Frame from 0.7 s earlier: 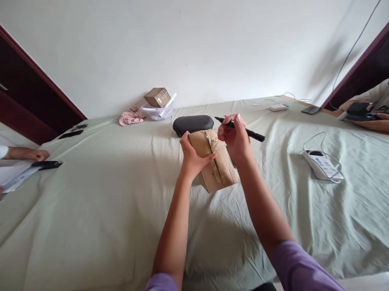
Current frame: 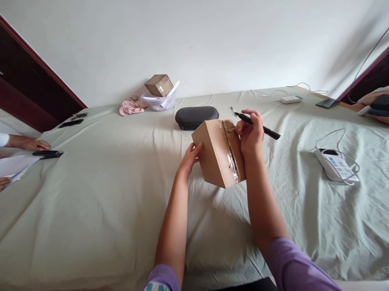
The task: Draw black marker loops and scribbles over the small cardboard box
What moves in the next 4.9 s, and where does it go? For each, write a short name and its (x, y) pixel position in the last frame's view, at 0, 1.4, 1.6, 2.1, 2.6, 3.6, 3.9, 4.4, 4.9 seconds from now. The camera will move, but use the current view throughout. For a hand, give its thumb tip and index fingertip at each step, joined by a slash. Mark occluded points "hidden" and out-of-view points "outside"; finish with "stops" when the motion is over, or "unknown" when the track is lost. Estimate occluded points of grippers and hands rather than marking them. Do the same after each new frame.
small cardboard box with black loops: (219, 153) (216, 155) (218, 157) (222, 160) (222, 160) (216, 158) (211, 154) (216, 155) (216, 155)
black marker: (258, 125) (228, 133) (245, 130) (267, 155) (265, 148) (248, 168) (245, 176) (241, 172) (252, 165)
right hand: (252, 110)/(243, 114) (212, 141)/(215, 122) (230, 121)/(226, 117) (244, 143)/(245, 148) (244, 139)/(247, 149) (247, 173)/(245, 161) (247, 181)/(242, 174) (238, 175)/(236, 163) (250, 159)/(246, 163)

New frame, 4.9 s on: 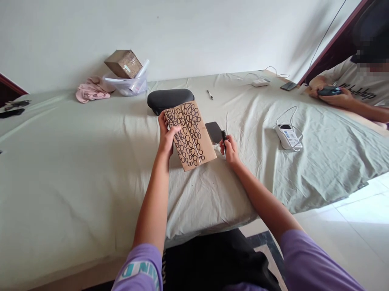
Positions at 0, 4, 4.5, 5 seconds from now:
small cardboard box with black loops: (190, 136) (186, 126) (187, 129) (187, 132)
black marker: (224, 142) (208, 143) stops
left hand: (179, 127)/(167, 111) (144, 116)/(159, 114) unknown

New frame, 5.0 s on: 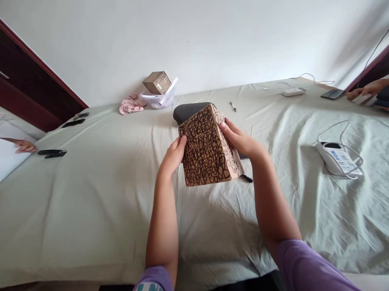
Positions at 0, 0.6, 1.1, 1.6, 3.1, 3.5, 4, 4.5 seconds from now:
black marker: (246, 178) (246, 178) (236, 166) (232, 162) (235, 149) (230, 150) (253, 164) (241, 168)
left hand: (187, 133)/(189, 136) (204, 142)/(187, 124) (210, 147)/(194, 124) (210, 147)/(193, 123) (209, 144)/(192, 123) (208, 144)/(191, 122) (209, 145)/(191, 126) (209, 145)/(191, 129)

